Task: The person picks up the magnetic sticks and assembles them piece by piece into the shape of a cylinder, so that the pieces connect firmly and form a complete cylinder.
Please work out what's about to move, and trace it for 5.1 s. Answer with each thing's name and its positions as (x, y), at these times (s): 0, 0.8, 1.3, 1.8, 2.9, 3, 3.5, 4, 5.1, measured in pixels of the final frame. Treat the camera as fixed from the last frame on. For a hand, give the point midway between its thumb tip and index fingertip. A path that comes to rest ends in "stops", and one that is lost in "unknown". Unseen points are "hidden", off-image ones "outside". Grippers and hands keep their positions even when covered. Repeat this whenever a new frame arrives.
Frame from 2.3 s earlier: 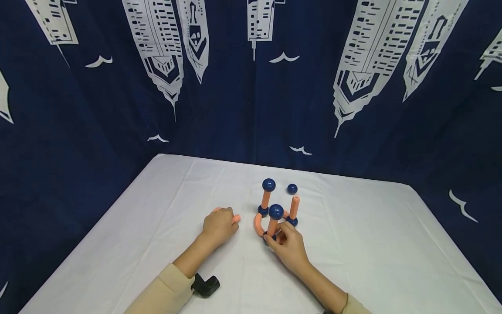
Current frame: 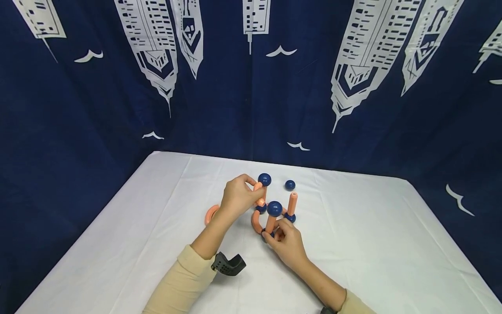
curved orange magnetic stick: (258, 194) (260, 194) (258, 195) (258, 195) (258, 195) (258, 195) (258, 195) (257, 192) (257, 179)
left hand: (266, 188) (266, 188) (256, 188) (269, 218) (278, 230) (278, 230) (278, 231) (274, 230) (262, 219)
right hand: (271, 233) (271, 233) (271, 234) (271, 233) (291, 226) (297, 221) (292, 211) (292, 214) (289, 220)

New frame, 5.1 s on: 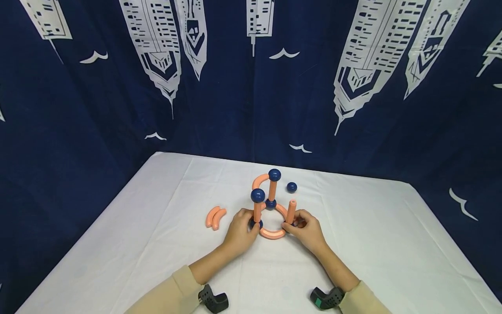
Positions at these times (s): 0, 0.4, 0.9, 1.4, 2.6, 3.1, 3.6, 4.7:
curved orange magnetic stick: (259, 181) (264, 175) stops
left hand: (264, 220) (263, 214) (261, 211) stops
right hand: (290, 222) (288, 224) (286, 226) (283, 229) (287, 227) (303, 189) (298, 186) (299, 191)

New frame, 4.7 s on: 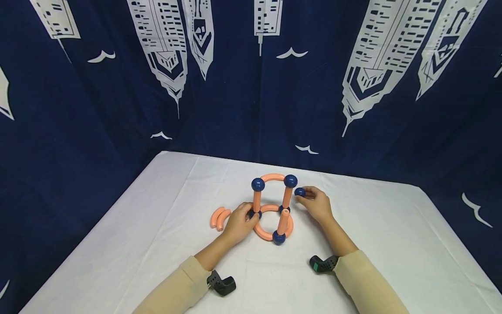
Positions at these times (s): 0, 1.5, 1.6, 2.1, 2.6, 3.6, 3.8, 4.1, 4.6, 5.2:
curved orange magnetic stick: (273, 176) (273, 176) (273, 176) (273, 176) (273, 176) (275, 178) (276, 178) (280, 179) stops
blue magnetic ball: (300, 193) (298, 202) (296, 202) (289, 206) (288, 206) (283, 210) stops
right hand: (305, 193) (301, 202) (300, 202) (293, 206) (285, 224) (277, 237) stops

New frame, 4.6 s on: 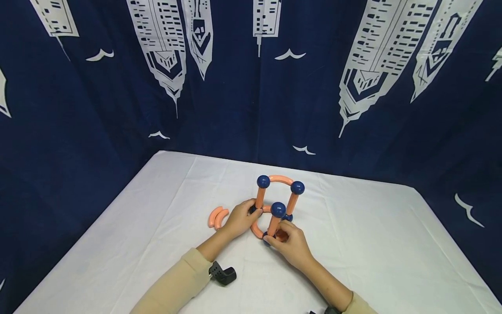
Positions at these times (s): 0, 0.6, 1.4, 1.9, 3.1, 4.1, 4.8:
curved orange magnetic stick: (220, 217) (220, 217) (224, 214) (227, 212) (225, 213) (250, 204) (257, 197)
left hand: (268, 207) (266, 206) (244, 216) (232, 215) (234, 212) (257, 197) (264, 191)

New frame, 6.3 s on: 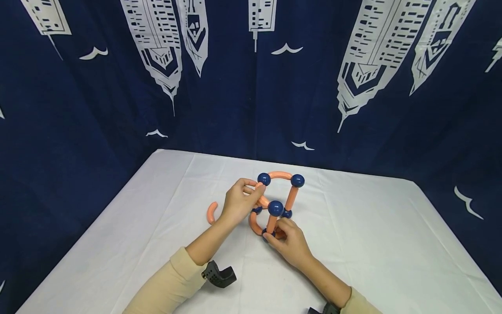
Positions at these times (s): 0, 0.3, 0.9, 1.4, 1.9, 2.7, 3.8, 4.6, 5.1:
curved orange magnetic stick: (281, 174) (281, 174) (281, 174) (281, 174) (281, 174) (285, 176) (290, 180) (293, 188) (294, 191)
curved orange magnetic stick: (260, 196) (260, 196) (260, 196) (260, 196) (260, 196) (259, 191) (258, 176) (262, 176) (265, 177)
blue magnetic ball: (275, 208) (275, 208) (275, 208) (275, 208) (275, 208) (270, 206) (254, 191) stops
left hand: (265, 185) (260, 195) (273, 227) (275, 229) (277, 230) (274, 229) (259, 214) stops
right hand: (272, 233) (272, 233) (272, 232) (273, 234) (296, 212) (294, 211) (288, 219) (283, 227) (281, 230)

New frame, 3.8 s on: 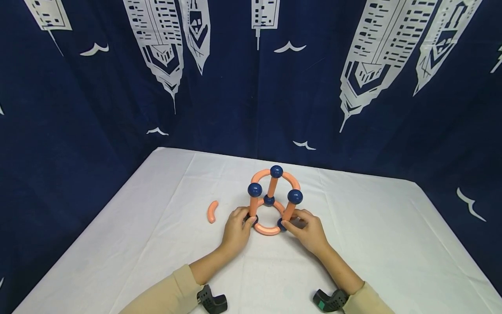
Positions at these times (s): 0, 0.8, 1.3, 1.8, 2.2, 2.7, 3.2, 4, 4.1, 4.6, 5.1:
curved orange magnetic stick: (292, 180) (294, 187) (295, 191) (296, 191) (300, 194) (305, 198) stops
curved orange magnetic stick: (260, 175) (264, 175) (266, 177) (267, 176) (274, 176) (284, 176) stops
blue magnetic ball: (255, 190) (254, 188) (255, 188) (255, 188) (259, 185) (267, 182) stops
left hand: (261, 214) (258, 212) (258, 211) (258, 211) (262, 208) (268, 204) (269, 204) (242, 204) (236, 204) (219, 204) (218, 209)
right hand: (289, 219) (285, 227) (282, 230) stops

